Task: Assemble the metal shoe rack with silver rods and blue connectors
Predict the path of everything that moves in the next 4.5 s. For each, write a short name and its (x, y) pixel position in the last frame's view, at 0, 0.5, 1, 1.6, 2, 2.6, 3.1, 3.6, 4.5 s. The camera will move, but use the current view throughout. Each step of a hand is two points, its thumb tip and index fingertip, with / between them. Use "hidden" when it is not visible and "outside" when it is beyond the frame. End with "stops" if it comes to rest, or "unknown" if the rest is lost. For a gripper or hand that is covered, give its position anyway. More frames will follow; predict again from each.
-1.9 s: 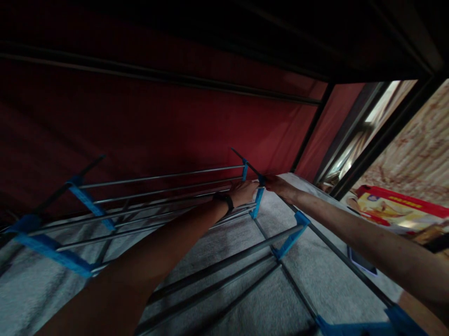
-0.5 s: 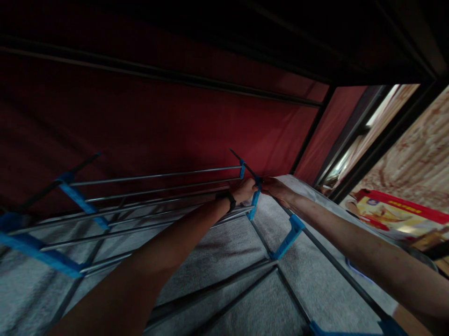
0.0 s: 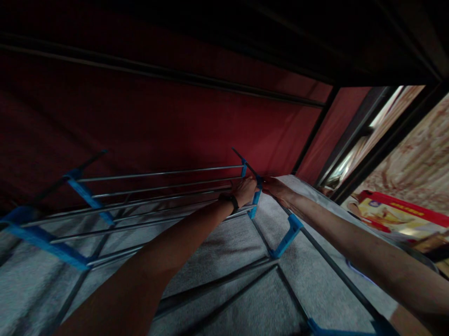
left hand: (258, 189)/(255, 189) (243, 212)/(245, 208) (247, 203)/(250, 199) (248, 201)/(252, 197) (248, 201)/(254, 197) (253, 200)/(254, 201) stops

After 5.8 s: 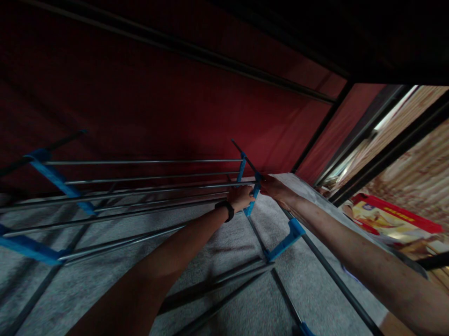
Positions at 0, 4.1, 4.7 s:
metal shoe rack with silver rods and blue connectors: (195, 227) (171, 235) (167, 236)
left hand: (254, 200)/(252, 198) (28, 261)/(13, 256) (48, 268)/(34, 270)
right hand: (256, 183)/(254, 183) (144, 245)/(122, 250) unknown

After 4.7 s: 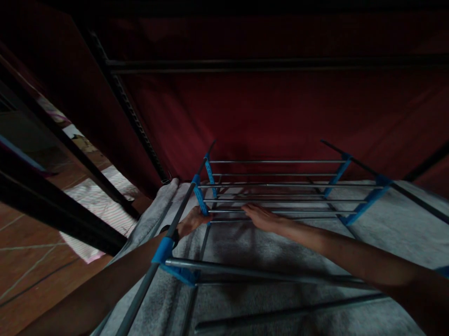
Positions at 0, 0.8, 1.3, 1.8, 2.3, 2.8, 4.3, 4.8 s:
metal shoe rack with silver rods and blue connectors: (279, 217) (280, 218) (281, 218) (283, 218) (283, 217) (280, 217) (293, 218) (298, 218)

